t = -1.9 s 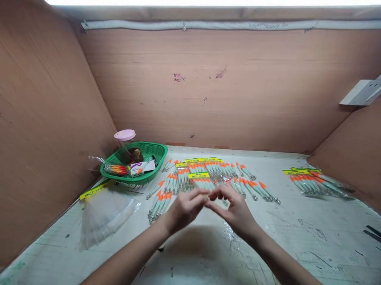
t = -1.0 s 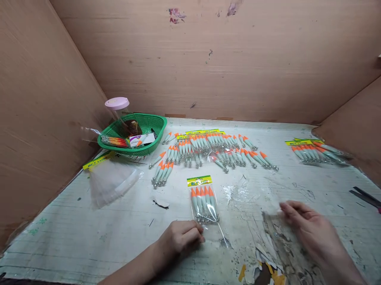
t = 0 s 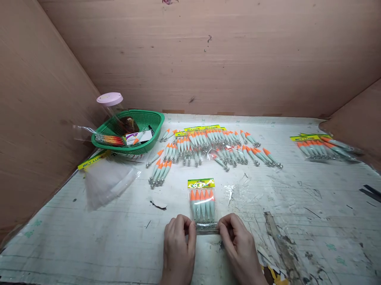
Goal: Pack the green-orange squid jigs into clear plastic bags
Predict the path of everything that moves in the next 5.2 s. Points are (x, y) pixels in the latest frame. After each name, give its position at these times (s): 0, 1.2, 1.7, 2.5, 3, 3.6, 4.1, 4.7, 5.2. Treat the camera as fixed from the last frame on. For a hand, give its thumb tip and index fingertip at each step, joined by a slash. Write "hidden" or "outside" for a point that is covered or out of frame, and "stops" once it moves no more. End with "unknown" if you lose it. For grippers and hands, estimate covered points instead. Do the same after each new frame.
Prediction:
clear bag of squid jigs with yellow header: (202, 204) (369, 157) (356, 166) stops
clear bag of squid jigs with yellow header: (195, 139) (195, 139) (206, 202) (205, 205) stops
left hand: (190, 223)/(191, 233) (194, 154)/(201, 155) (200, 242)/(202, 250) (196, 246)/(195, 248) (194, 243)/(195, 246) (192, 237)/(199, 237) (200, 236)/(211, 210) (193, 233)/(210, 205) (178, 237)/(201, 229)
right hand: (222, 222)/(222, 234) (350, 140)/(342, 151) (212, 238)/(204, 242) (198, 249)/(199, 250) (194, 250)/(199, 253) (262, 231)/(251, 215) (217, 229)/(210, 231) (206, 230)/(206, 225) (240, 246)/(225, 238)

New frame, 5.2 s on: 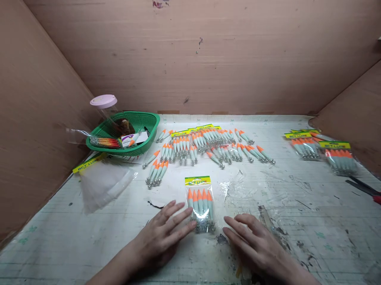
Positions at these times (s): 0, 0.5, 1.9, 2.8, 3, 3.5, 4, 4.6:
clear bag of squid jigs with yellow header: (199, 204) (200, 211) (335, 153) stops
clear bag of squid jigs with yellow header: (181, 143) (181, 143) (180, 143) (197, 187) (201, 204) stops
left hand: (176, 235)/(198, 226) (184, 238)/(187, 244) (169, 161)/(180, 156) (188, 216)/(199, 214) (193, 248)/(202, 247) (191, 248)/(193, 247) (190, 240)/(196, 242) (188, 233)/(190, 243)
right hand: (235, 239)/(221, 232) (223, 237)/(220, 244) unknown

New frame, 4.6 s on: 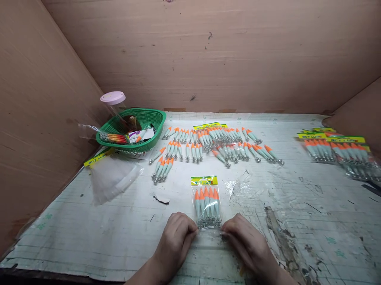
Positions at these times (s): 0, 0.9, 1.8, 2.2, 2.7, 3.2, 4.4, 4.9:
clear bag of squid jigs with yellow header: (206, 202) (207, 199) (356, 152) (351, 155) stops
clear bag of squid jigs with yellow header: (209, 135) (209, 135) (210, 133) (224, 125) (204, 203) (199, 202) stops
left hand: (193, 229)/(195, 238) (193, 208)/(192, 217) (220, 145)/(222, 140) (214, 133)/(216, 136) (197, 241)/(202, 240) (198, 241)/(200, 242) (204, 228)/(211, 199) (190, 240)/(200, 241)
right hand: (231, 234)/(225, 238) (219, 209)/(224, 218) (341, 147)/(355, 151) (284, 168)/(283, 163) (207, 248)/(203, 247) (205, 248)/(211, 258) (217, 221)/(214, 224) (231, 247)/(216, 238)

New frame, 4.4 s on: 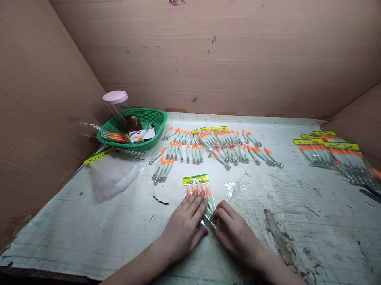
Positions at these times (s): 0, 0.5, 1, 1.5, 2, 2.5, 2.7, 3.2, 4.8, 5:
clear bag of squid jigs with yellow header: (198, 199) (199, 201) (200, 205) (199, 203) (202, 202) (352, 158) (349, 159) stops
clear bag of squid jigs with yellow header: (205, 139) (205, 139) (205, 139) (205, 139) (205, 139) (206, 136) (206, 136) (214, 143) (205, 206) (205, 204)
left hand: (204, 228)/(211, 199) (190, 240)/(200, 241) (189, 229)/(191, 238) (186, 213)/(188, 226) (198, 210)/(196, 220) (204, 156)/(213, 156) (211, 149)/(216, 153) (204, 141)/(206, 142) (196, 242)/(203, 249) (194, 238)/(201, 244)
right hand: (217, 221)/(214, 225) (230, 247)/(216, 238) (222, 223)/(220, 232) (212, 210)/(218, 221) (224, 203)/(223, 206) (340, 151)/(344, 156) (303, 168)/(303, 166) (291, 191)/(286, 184) (252, 228)/(254, 235) unknown

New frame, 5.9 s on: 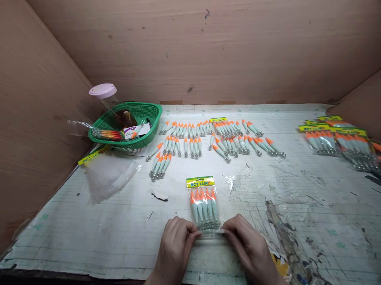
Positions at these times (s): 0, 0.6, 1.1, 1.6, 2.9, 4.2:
clear bag of squid jigs with yellow header: (202, 203) (203, 203) (232, 192) (374, 138) hidden hidden
clear bag of squid jigs with yellow header: (221, 128) (221, 128) (221, 128) (222, 127) (212, 155) (197, 193)
left hand: (192, 230)/(194, 238) (194, 215)/(192, 227) (199, 208)/(199, 218) (218, 140)/(225, 141) (209, 175)/(215, 176) (194, 231)/(196, 237)
right hand: (228, 230)/(224, 238) (220, 211)/(224, 222) (257, 193)/(256, 196) (336, 149)/(344, 147) (303, 208)/(297, 200) unknown

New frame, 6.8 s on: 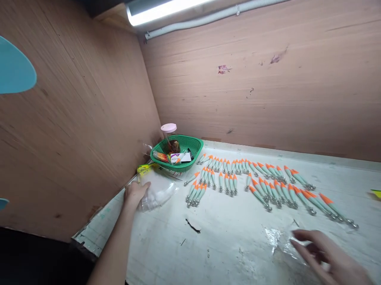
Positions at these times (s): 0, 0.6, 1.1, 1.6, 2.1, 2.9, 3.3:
clear plastic bag with yellow header: (149, 186) (144, 194) (191, 199) (219, 212) (219, 202) (213, 202) (186, 183)
green-orange squid jig: (201, 195) (203, 196) (232, 210) (227, 212) (222, 215) (208, 203) (180, 181)
left hand: (147, 183)/(140, 183) (143, 194)/(130, 188) (196, 195)/(193, 190) (228, 209)/(225, 204) (225, 208)/(231, 206) (210, 198)/(223, 198) (181, 176)/(183, 168)
right hand: (291, 244)/(293, 239) (205, 209)/(202, 205) (241, 237)/(235, 228) unknown

